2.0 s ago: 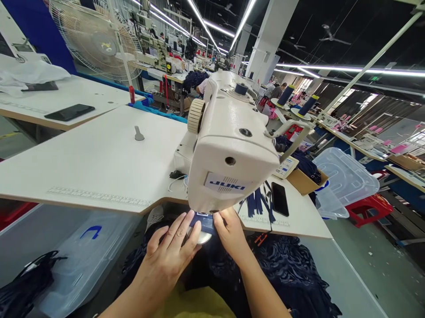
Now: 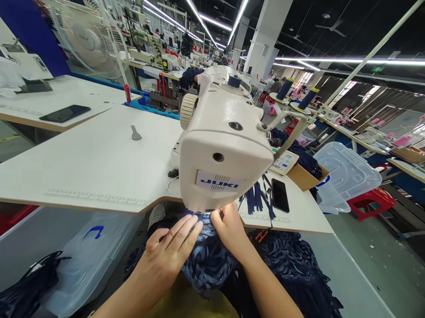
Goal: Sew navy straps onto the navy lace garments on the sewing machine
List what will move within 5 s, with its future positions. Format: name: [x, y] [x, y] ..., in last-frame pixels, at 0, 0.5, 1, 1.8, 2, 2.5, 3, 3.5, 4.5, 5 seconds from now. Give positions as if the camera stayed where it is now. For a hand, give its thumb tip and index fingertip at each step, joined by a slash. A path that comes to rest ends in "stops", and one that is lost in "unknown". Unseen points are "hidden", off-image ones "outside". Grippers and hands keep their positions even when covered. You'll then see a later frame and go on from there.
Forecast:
navy lace garment: [207, 256] [203, 250] [203, 247] [201, 243] [208, 241] [203, 252] [204, 249] [205, 248] [210, 244] [213, 242]
navy strap: hidden hidden [253, 191] [219, 216] [222, 214] [230, 211] [223, 211] [221, 211] [218, 211] hidden
right hand: [217, 210]/[217, 214] [214, 210]/[215, 213] [250, 195]/[253, 198] [230, 208]/[223, 212] [230, 200]/[222, 211] [216, 217]/[217, 216] [214, 214]/[217, 217] [212, 214]/[215, 216] [213, 210]/[213, 210] [211, 203]/[202, 203]

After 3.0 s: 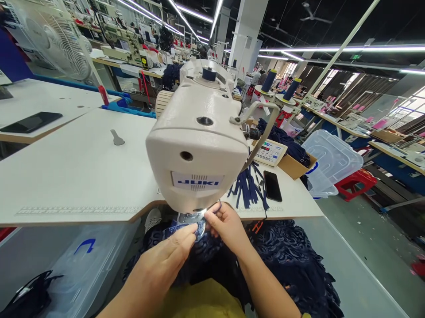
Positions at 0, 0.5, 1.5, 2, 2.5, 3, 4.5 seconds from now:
navy lace garment: [198, 249] [198, 248] [204, 244] [207, 242] stops
left hand: [183, 253]/[197, 236] [183, 251]/[204, 239] [184, 249]/[207, 234] [194, 240]/[204, 223] [199, 238]/[205, 222] [200, 237]/[203, 222] [198, 236]/[201, 220]
right hand: [206, 213]/[209, 216] [204, 214]/[207, 215] [205, 210]/[205, 210] [203, 203]/[193, 204] [201, 202]/[189, 197] [199, 201]/[191, 194] [201, 199]/[194, 195]

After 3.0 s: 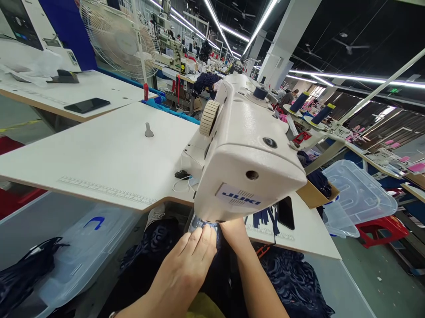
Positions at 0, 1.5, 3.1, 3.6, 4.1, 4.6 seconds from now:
navy lace garment: [216, 254] [218, 252] hidden [196, 280] [191, 285] [195, 287]
navy strap: hidden hidden [236, 229] [219, 251] [204, 261] [211, 259]
right hand: [215, 208]/[208, 199] [217, 206]/[210, 200] [310, 218]/[311, 220] [224, 253]/[219, 247] [207, 265]/[204, 263] [215, 254]/[214, 255]

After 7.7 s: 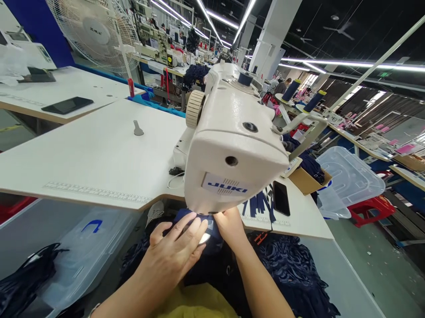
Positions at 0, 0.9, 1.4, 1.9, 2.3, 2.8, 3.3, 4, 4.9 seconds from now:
navy lace garment: [210, 250] [211, 250] [208, 252] [206, 241] [165, 245] hidden hidden hidden hidden
navy lace garment: hidden hidden hidden hidden [220, 257] [214, 265] [212, 260] [192, 268] [207, 250]
left hand: [201, 241]/[210, 227] [203, 238]/[212, 227] [201, 238]/[207, 223] [204, 239]/[211, 223] [172, 267]/[179, 274] [200, 256]/[197, 262] [197, 261]/[206, 254] [191, 247]/[187, 244] [187, 238]/[206, 224]

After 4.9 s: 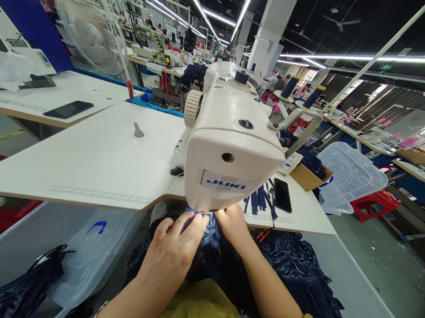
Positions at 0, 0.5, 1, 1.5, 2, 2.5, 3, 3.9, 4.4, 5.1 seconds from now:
navy lace garment: [209, 247] [209, 245] [208, 245] [212, 241] [208, 246] [208, 246] [208, 245] [207, 243] [229, 279] [199, 255]
left hand: [190, 235]/[207, 221] [190, 236]/[208, 221] [190, 234]/[206, 222] [209, 237]/[211, 220] [194, 245]/[214, 228] [198, 241]/[212, 223] [196, 240]/[212, 224] [199, 246]/[208, 225] unknown
right hand: [219, 205]/[218, 208] [218, 206]/[216, 211] [215, 206]/[211, 207] [218, 206]/[215, 208] [217, 211]/[218, 212] [219, 210]/[219, 211] [218, 209]/[218, 213] [209, 224]/[207, 218] [237, 266]/[232, 268] [261, 188]/[261, 197]

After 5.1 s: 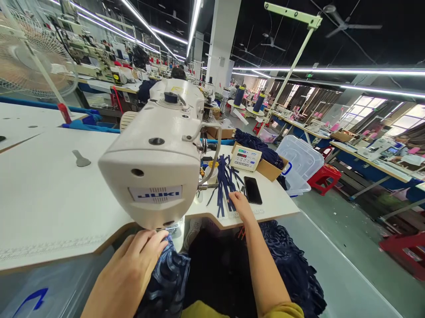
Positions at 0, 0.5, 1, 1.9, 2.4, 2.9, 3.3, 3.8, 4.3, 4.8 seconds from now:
navy lace garment: [166, 278] [169, 282] [158, 288] [165, 284] [170, 281] [172, 279] [171, 285] [170, 285] [172, 281] [171, 277]
navy strap: [232, 190] [199, 215] [189, 219] [181, 227] hidden hidden hidden hidden hidden hidden
left hand: [153, 254]/[169, 237] [170, 262]/[177, 247] [159, 270]/[170, 249] [169, 259]/[178, 243] [168, 251]/[177, 236] [169, 251]/[178, 234] [173, 257]/[175, 238] [171, 258]/[176, 239] [173, 256]/[178, 237] [176, 253]/[179, 236]
right hand: [229, 191]/[231, 198] [190, 222]/[191, 223] [182, 227]/[184, 225] [183, 217]/[181, 213] [177, 212]/[172, 210] [176, 213]/[170, 213] [176, 213]/[171, 209] [175, 215]/[168, 215] [177, 216]/[172, 220] [175, 215]/[166, 213]

